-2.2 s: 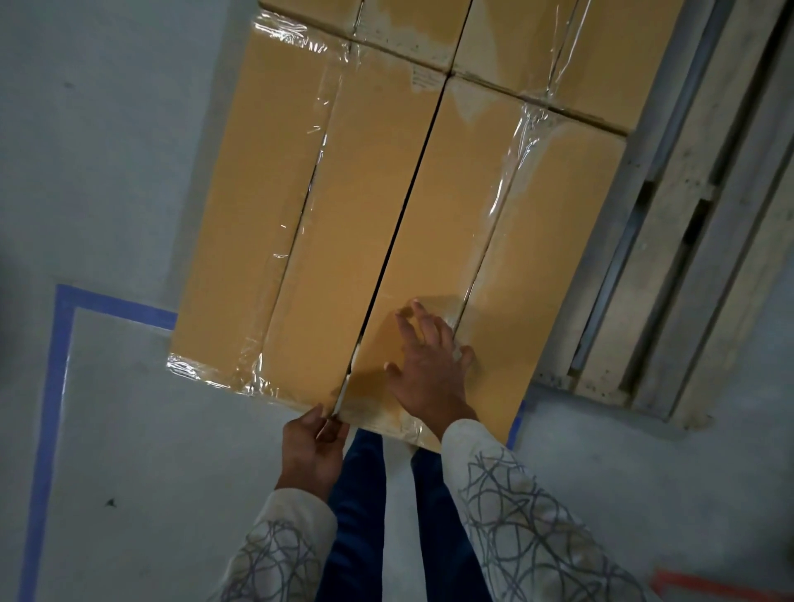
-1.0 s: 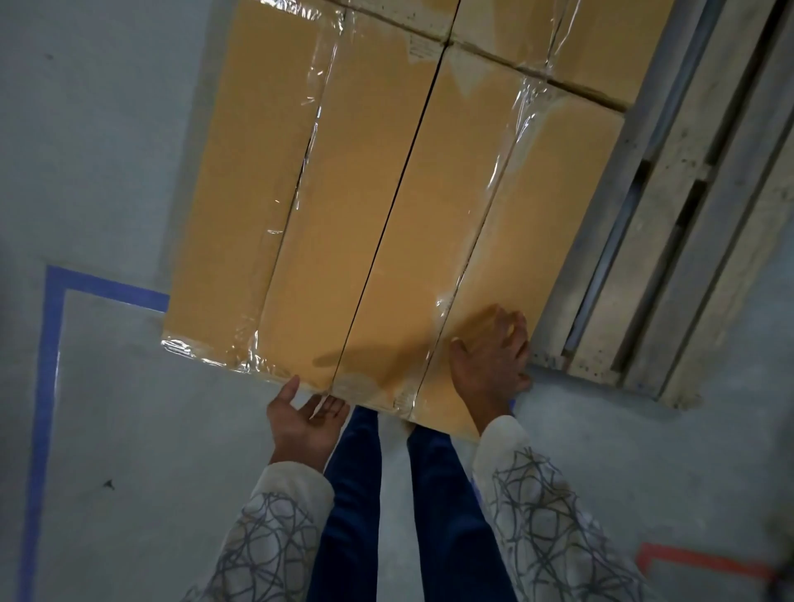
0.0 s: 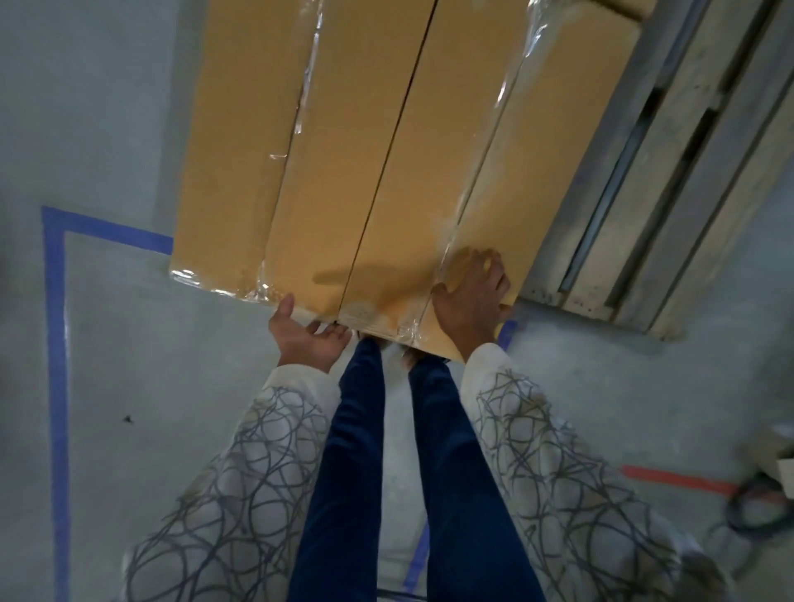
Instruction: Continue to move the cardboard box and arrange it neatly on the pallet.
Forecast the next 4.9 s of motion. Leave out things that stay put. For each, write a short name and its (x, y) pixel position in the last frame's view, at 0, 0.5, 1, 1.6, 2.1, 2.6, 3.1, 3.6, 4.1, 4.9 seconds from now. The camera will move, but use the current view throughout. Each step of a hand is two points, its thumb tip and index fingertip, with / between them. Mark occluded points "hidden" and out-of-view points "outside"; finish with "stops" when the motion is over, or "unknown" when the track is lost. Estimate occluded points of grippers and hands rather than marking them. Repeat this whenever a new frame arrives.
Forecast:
brown cardboard box with clear tape: (478, 174) (477, 176) (480, 166) (483, 166) (482, 161) (485, 154) (486, 161) (479, 167) stops
left hand: (303, 291)/(331, 313) (320, 281)/(351, 306) (326, 280)/(346, 307) (339, 277)/(346, 302) (335, 274)/(342, 296) (342, 268)/(347, 289) (347, 268)/(354, 276) (338, 267)/(339, 296) (348, 284)/(351, 291) (344, 305)/(342, 309)
right hand: (440, 288)/(475, 253) (445, 288)/(480, 255) (481, 241)/(522, 215) (575, 66)/(648, 17) (573, 58)/(635, 9) (569, 66)/(635, 12) (567, 73)/(634, 12) (543, 77)/(615, 63) (551, 92)/(617, 35) (493, 56)/outside

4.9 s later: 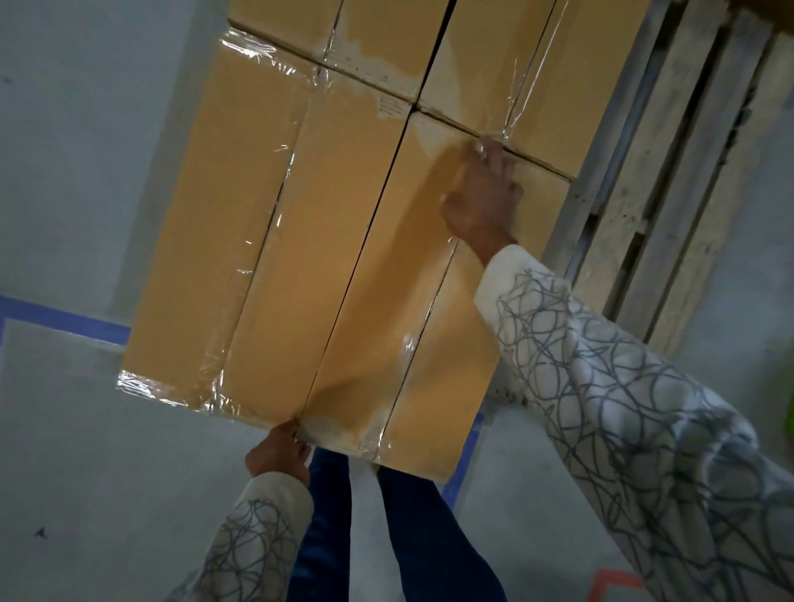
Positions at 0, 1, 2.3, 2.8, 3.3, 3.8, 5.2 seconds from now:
brown cardboard box with clear tape: (341, 37) (341, 37) (341, 37) (341, 37) (341, 37) (341, 37) (379, 51)
left hand: (303, 421)/(301, 424) (304, 501)/(244, 443) unknown
right hand: (448, 202)/(469, 149) (422, 443)/(459, 350) unknown

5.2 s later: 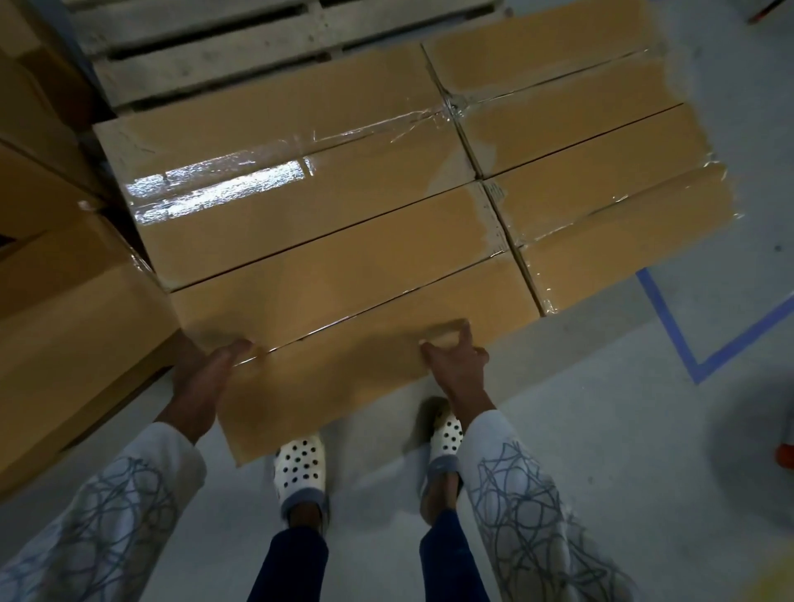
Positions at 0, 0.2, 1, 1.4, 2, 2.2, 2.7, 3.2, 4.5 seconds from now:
left hand: (254, 340)/(226, 329) (268, 344)/(189, 322) unknown

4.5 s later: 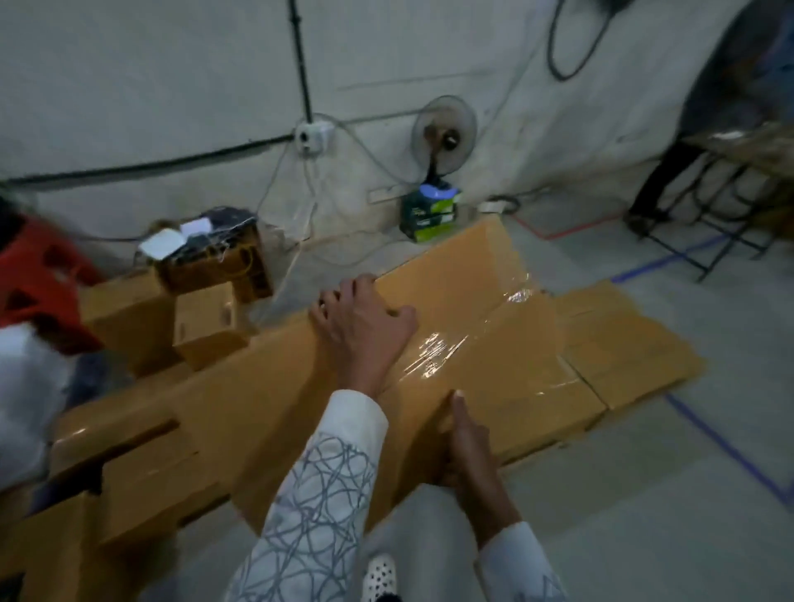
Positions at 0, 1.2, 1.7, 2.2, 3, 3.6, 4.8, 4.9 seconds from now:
long brown taped cardboard box: (372, 379) (692, 358) (757, 320) outside (741, 229) (649, 188) (555, 190) (550, 193)
left hand: (406, 304)/(373, 280) outside/(791, 298) outside outside (777, 180)/(757, 176) (665, 144)/(649, 143) (589, 159)/(588, 168) (585, 162)/(585, 171)
right hand: (461, 384)/(455, 421) (780, 386)/(735, 417) outside outside outside/(793, 222) (686, 163)/(685, 177) (568, 154)/(550, 164) (563, 156)/(545, 166)

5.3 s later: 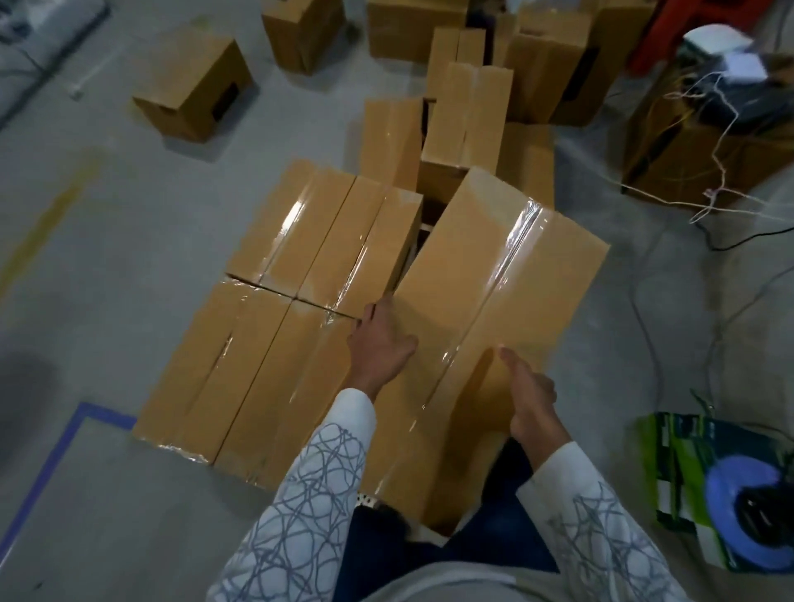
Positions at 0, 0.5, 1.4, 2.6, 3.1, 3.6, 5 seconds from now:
long brown taped cardboard box: (457, 341) (460, 258) (440, 263) (435, 267) (435, 267) (431, 262) (430, 270)
left hand: (414, 343)/(390, 298) (438, 264)/(421, 253) (418, 330)/(406, 329) (427, 314)/(392, 338) (425, 302)/(392, 337) (421, 302)/(392, 335) (407, 302)/(385, 331)
right hand: (496, 341)/(526, 375) (471, 272)/(489, 297) (452, 309)/(471, 310) (459, 273)/(476, 258) (464, 246)/(488, 228) (462, 252)/(480, 230) (432, 225)/(437, 201)

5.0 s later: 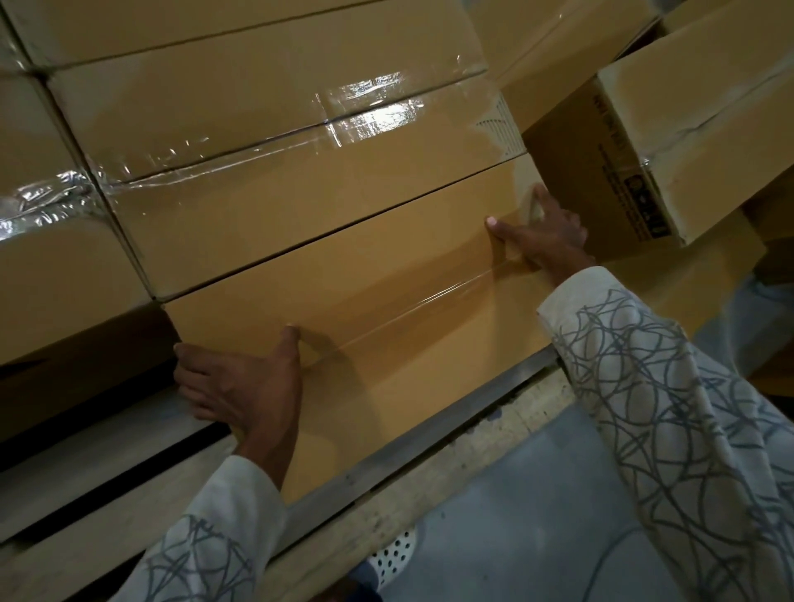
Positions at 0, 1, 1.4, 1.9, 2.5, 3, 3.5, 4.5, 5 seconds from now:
long brown taped cardboard box: (391, 317) (409, 311) stops
left hand: (289, 326)/(179, 345) (293, 328)/(172, 343) (297, 339)/(170, 341) (257, 352)/(183, 327) (244, 359)/(180, 326) (226, 441)/(152, 390) unknown
right hand: (487, 222)/(539, 189) (451, 239)/(470, 212) (424, 266)/(457, 239) (297, 409)/(350, 373) (288, 410)/(346, 370) (282, 456)/(335, 410) unknown

